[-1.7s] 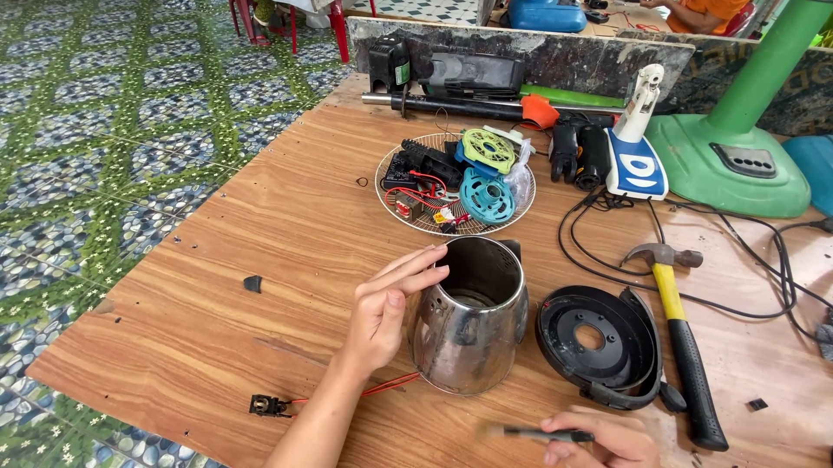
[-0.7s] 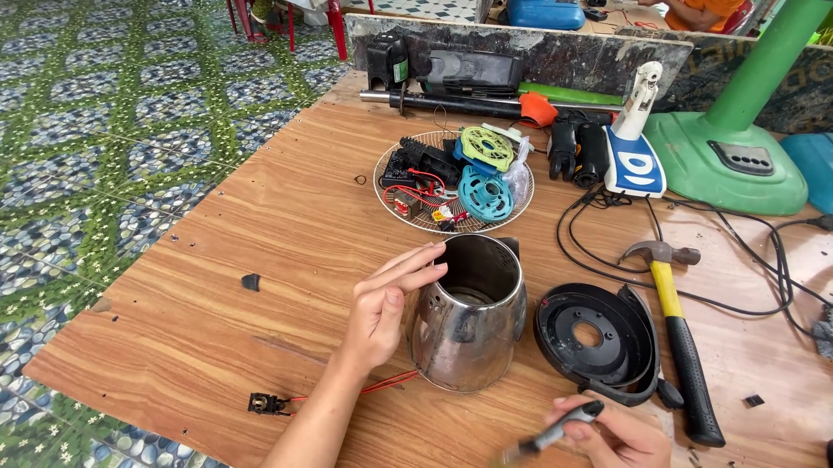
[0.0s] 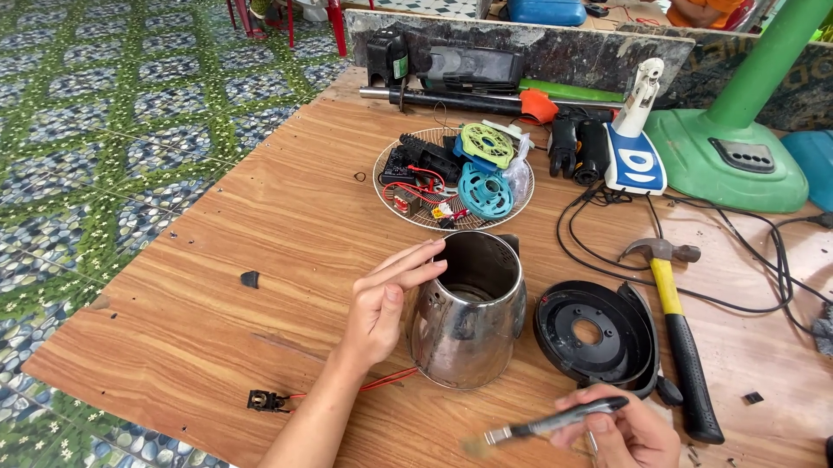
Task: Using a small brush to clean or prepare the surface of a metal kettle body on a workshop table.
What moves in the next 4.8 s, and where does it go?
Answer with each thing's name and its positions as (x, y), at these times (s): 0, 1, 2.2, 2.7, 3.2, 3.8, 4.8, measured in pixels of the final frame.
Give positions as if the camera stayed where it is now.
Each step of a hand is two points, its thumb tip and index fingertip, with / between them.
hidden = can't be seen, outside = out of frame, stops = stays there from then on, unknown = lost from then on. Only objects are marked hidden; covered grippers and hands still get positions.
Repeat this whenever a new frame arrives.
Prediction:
small black-handled paintbrush: (544, 425) (560, 386) (532, 386) (551, 385) (549, 421) (571, 392) (573, 387)
right hand: (595, 413)/(583, 396) (603, 408)/(593, 393) (575, 398)/(564, 380) (595, 397)/(587, 382) (593, 407)/(578, 394) (633, 419)/(619, 403) (608, 404)/(602, 391)

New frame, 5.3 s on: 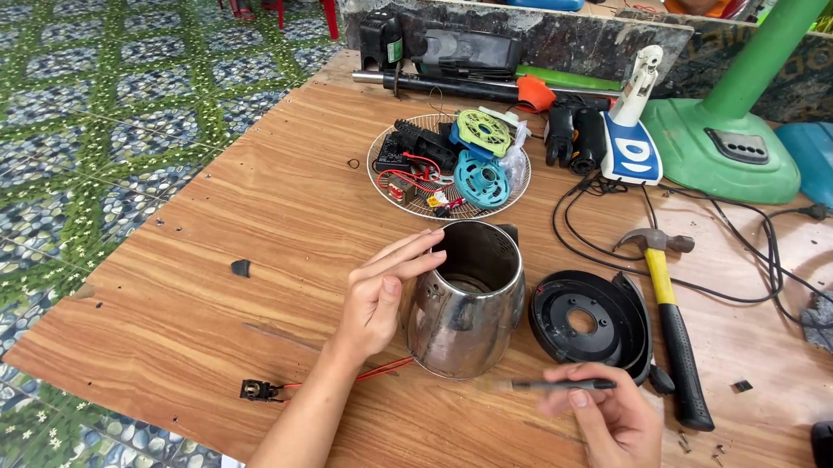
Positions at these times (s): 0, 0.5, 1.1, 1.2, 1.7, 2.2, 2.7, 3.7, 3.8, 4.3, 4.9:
small black-handled paintbrush: (547, 385) (544, 377) (550, 379) (539, 376) (551, 371) (576, 370) (551, 404) (573, 395) (573, 404) (564, 385) (580, 382)
right hand: (573, 391)/(566, 378) (589, 392)/(581, 380) (583, 393)/(577, 376) (569, 390)/(563, 372) (587, 382)/(589, 372) (604, 382)/(600, 374) (577, 396)/(565, 397) (613, 405)/(601, 396) (614, 401)/(602, 401) (606, 402)/(596, 390) (630, 401)/(621, 388)

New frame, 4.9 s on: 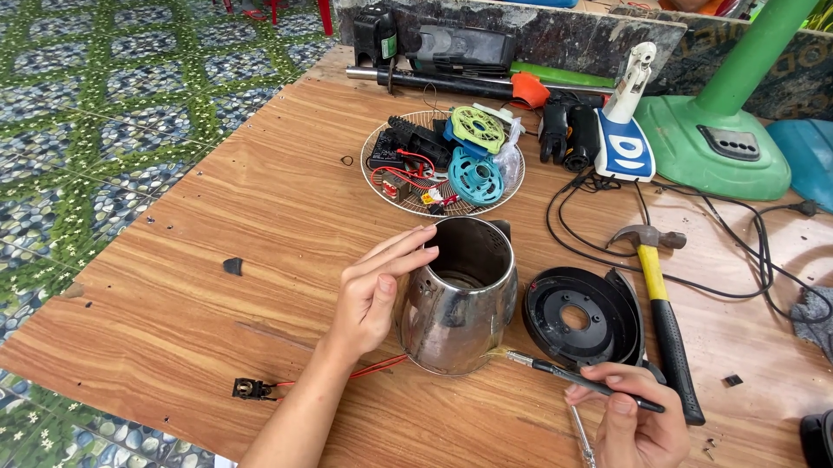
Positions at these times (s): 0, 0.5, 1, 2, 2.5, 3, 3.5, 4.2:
small black-handled paintbrush: (573, 377) (547, 376) (559, 378) (552, 370) (566, 364) (565, 364) (564, 363) (557, 377)
right hand: (623, 396)/(614, 383) (583, 384)/(574, 373) (589, 382)/(582, 376) (585, 375)/(582, 370) (586, 373)/(581, 368) (584, 374)/(580, 366) (585, 379)/(583, 364) (582, 383)/(581, 371)

